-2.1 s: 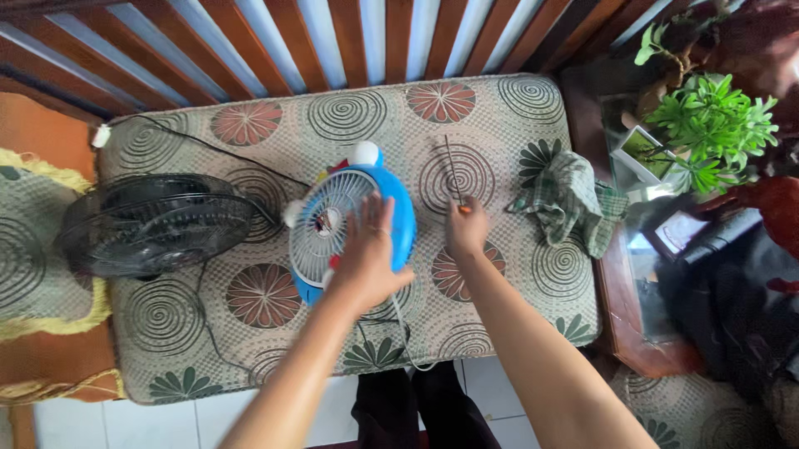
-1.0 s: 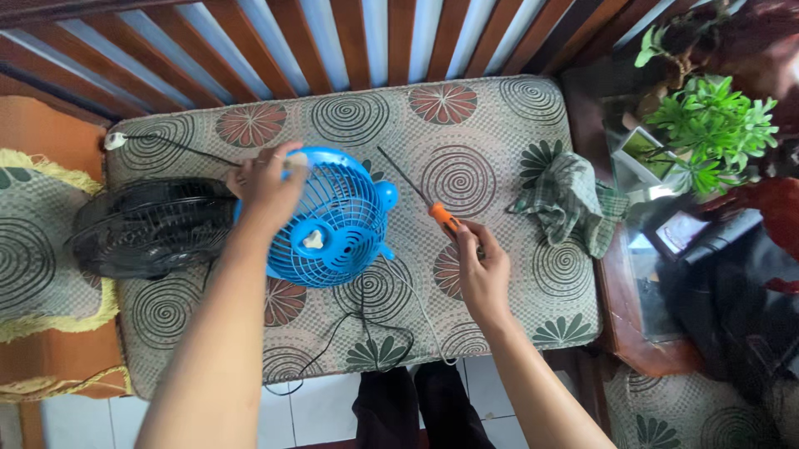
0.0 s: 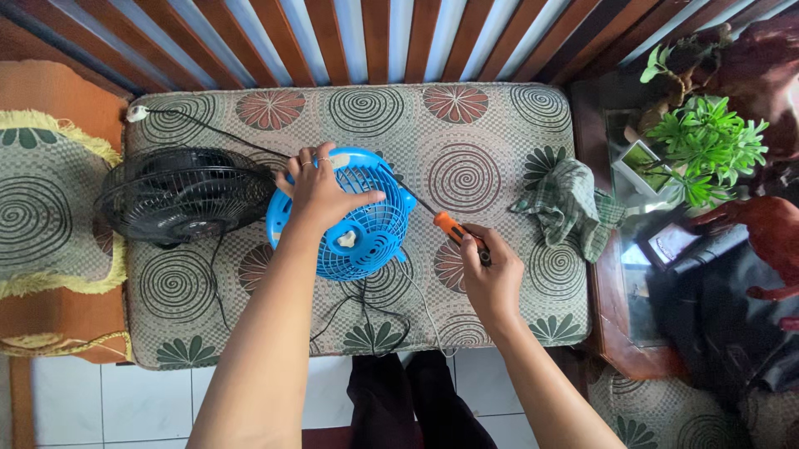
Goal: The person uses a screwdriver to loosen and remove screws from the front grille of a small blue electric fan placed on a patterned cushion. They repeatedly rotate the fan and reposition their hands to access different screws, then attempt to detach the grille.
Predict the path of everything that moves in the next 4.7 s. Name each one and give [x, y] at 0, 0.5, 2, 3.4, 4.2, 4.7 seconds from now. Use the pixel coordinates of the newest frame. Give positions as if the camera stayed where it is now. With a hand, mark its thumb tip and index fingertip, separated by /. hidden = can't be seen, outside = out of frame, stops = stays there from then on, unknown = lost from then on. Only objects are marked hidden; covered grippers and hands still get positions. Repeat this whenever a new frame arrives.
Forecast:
orange-handled screwdriver: [441, 218] [439, 221] [441, 209] [438, 224] [441, 228] [439, 249]
left hand: [382, 201]/[328, 144] [381, 205]/[327, 144] [380, 211]/[330, 151] [381, 209]/[329, 151] [370, 240]/[331, 149] [367, 250]/[336, 160]
right hand: [467, 237]/[468, 227] [466, 239]/[467, 228] [471, 222]/[468, 218] [466, 238]/[461, 239] [456, 252]/[457, 241] [449, 270]/[454, 260]

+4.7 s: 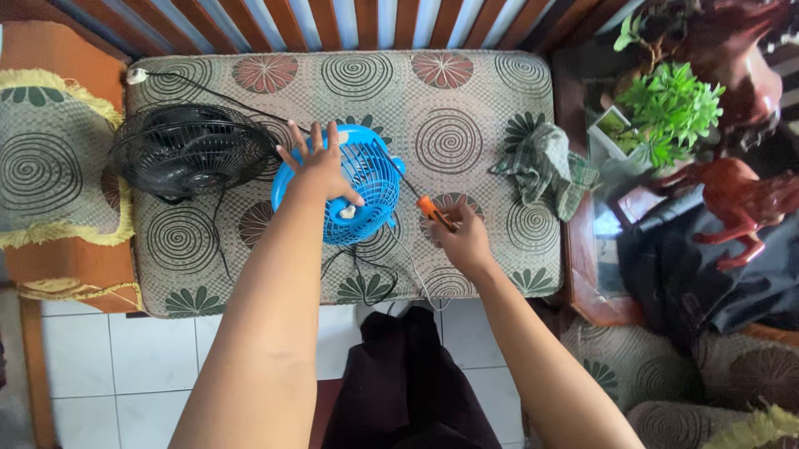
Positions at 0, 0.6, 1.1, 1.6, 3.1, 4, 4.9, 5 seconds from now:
orange-handled screwdriver: [424, 203] [407, 206] [415, 202] [418, 203] [412, 207] [426, 194] [411, 184] [412, 182]
left hand: [358, 206]/[328, 122] [352, 205]/[320, 117] [352, 208]/[317, 121] [354, 209]/[324, 122] [354, 207]/[328, 119] [356, 192]/[306, 116] [363, 196]/[309, 121] [362, 197]/[309, 122]
right hand: [433, 221]/[438, 214] [411, 218]/[417, 216] [421, 200]/[420, 217] [426, 202]/[417, 218] [408, 215]/[417, 213] [431, 210]/[438, 201] [419, 198]/[425, 187] [421, 197]/[429, 184]

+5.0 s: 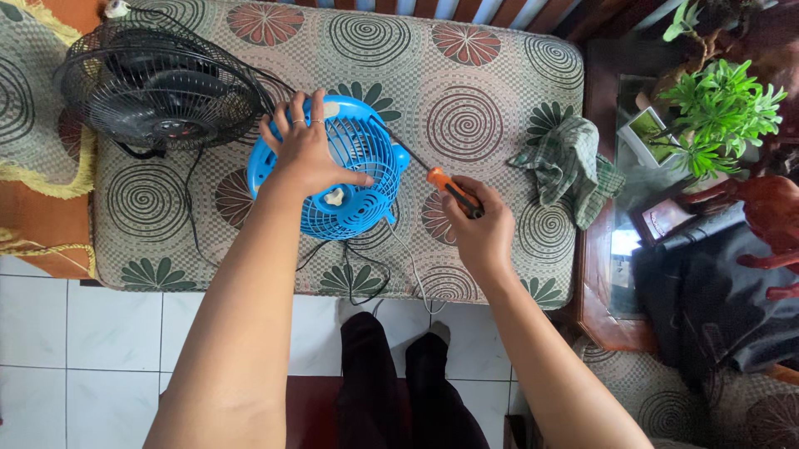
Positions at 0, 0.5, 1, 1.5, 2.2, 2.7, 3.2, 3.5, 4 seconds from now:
right hand: [445, 196]/[455, 181] [459, 176]/[461, 172] [468, 172]/[457, 179] [461, 187]/[458, 199] [449, 201]/[447, 195] [447, 202]/[449, 203] [451, 202]/[450, 196] [452, 200]/[461, 192] [460, 191]/[473, 173]

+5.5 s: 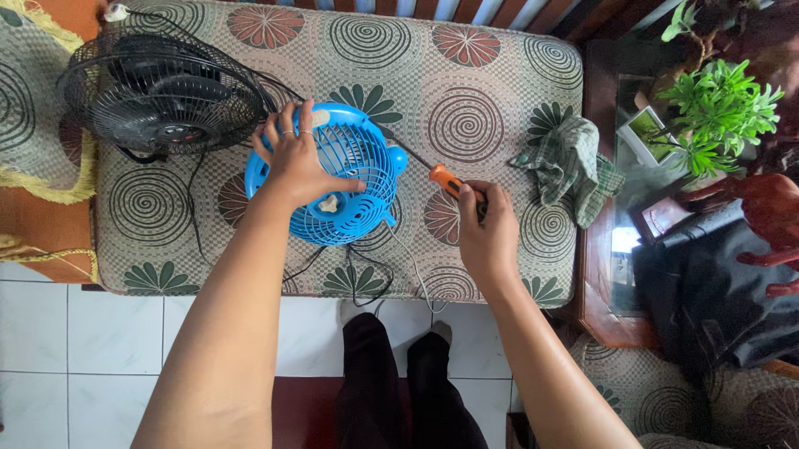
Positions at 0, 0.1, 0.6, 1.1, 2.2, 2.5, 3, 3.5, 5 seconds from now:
orange-handled screwdriver: [438, 173] [435, 175] [427, 176] [435, 177] [424, 187] [426, 183] [422, 177] [432, 177] [426, 180]
right hand: [465, 189]/[469, 190] [462, 190]/[467, 190] [453, 191]/[458, 191] [470, 182]/[461, 203] [434, 217]/[442, 198] [457, 196]/[447, 194] [444, 201]/[451, 194] [454, 203]/[469, 187] [460, 186]/[449, 203]

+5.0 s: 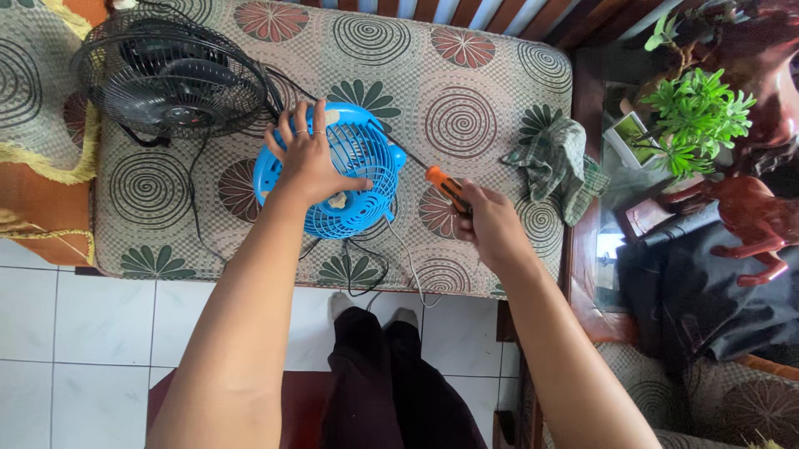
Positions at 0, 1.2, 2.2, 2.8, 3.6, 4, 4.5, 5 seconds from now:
small blue electric fan: [328, 171] [329, 171] [328, 170] [329, 165] [364, 179] [375, 182] [371, 188] [368, 188]
orange-handled screwdriver: [433, 175] [446, 167] [446, 164] [436, 174] [506, 211] [489, 219] [472, 218] [466, 217]
left hand: [371, 190]/[317, 97] [368, 190]/[313, 100] [365, 190]/[312, 99] [358, 178]/[321, 99] [409, 227]/[376, 146] [415, 232]/[393, 151] [412, 239]/[388, 162] [412, 239]/[386, 170]
right hand: [465, 181]/[454, 197] [475, 196]/[485, 178] [452, 204]/[470, 181] [460, 204]/[471, 193] [534, 229]/[531, 234] [504, 240]/[506, 241] [485, 237]/[495, 239] [476, 235]/[486, 238]

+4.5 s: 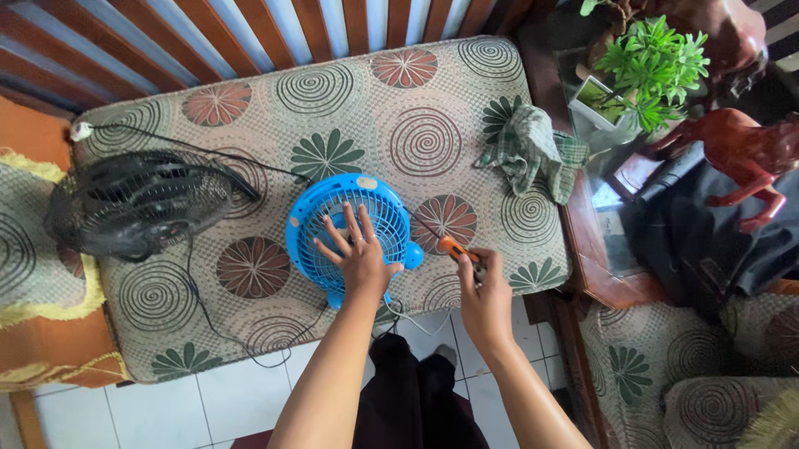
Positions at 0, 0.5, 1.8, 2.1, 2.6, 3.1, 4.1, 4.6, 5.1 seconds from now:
orange-handled screwdriver: [447, 243] [441, 246] [430, 263] [428, 261] [430, 262] [437, 246] [431, 248] [447, 243] [450, 253]
left hand: [403, 269]/[358, 207] [403, 269]/[358, 215] [398, 275]/[354, 225] [397, 275]/[353, 225] [394, 276]/[350, 220] [399, 273]/[354, 226] stops
right hand: [463, 259]/[475, 256] [454, 261]/[465, 259] [439, 281]/[453, 270] [437, 285]/[449, 269] [438, 288]/[449, 270] [464, 244]/[464, 249] [444, 260]/[447, 248] [479, 243]/[469, 261] [470, 269]/[473, 268]

